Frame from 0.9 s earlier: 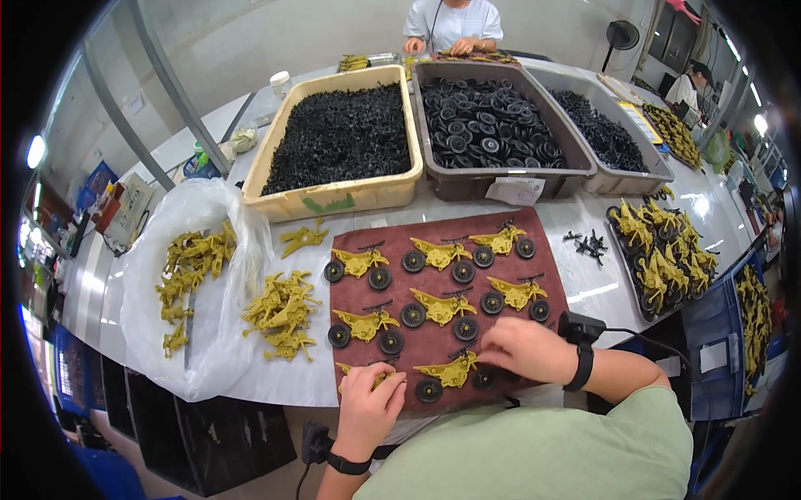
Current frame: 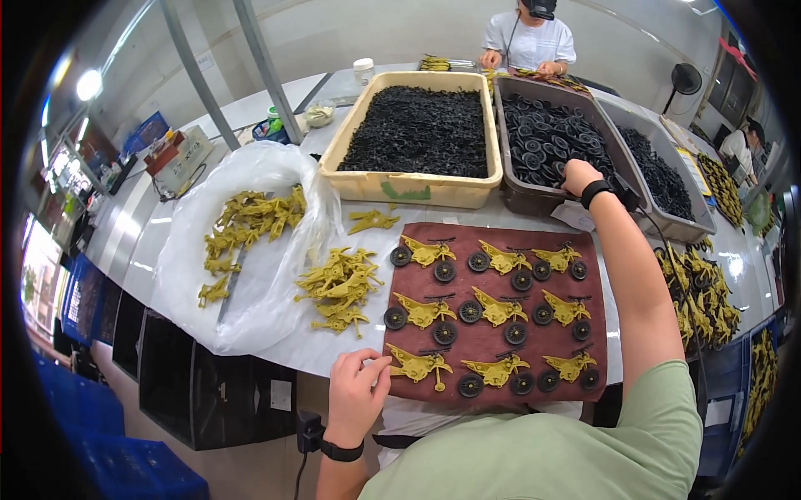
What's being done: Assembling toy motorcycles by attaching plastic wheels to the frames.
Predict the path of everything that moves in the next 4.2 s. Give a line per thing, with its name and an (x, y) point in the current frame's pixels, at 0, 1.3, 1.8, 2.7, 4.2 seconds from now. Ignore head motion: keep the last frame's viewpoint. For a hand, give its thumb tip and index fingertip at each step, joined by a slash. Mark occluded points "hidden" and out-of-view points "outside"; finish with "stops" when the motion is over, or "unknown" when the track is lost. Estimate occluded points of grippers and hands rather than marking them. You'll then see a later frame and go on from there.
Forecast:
black plastic spoked wheel: hidden (432, 368) (371, 367) (379, 370) (392, 370)
black plastic spoked wheel: hidden (439, 365) (446, 383) (441, 386) (438, 385)
left hand: (388, 373)/(389, 361) (416, 368)/(424, 354) (367, 368)/(364, 352) (373, 369)/(372, 356) (405, 371)/(392, 357)
right hand: (562, 189)/(565, 178) (436, 370)/(430, 361) (449, 381)/(445, 371) (443, 386)/(443, 378) (447, 339)/(441, 334)

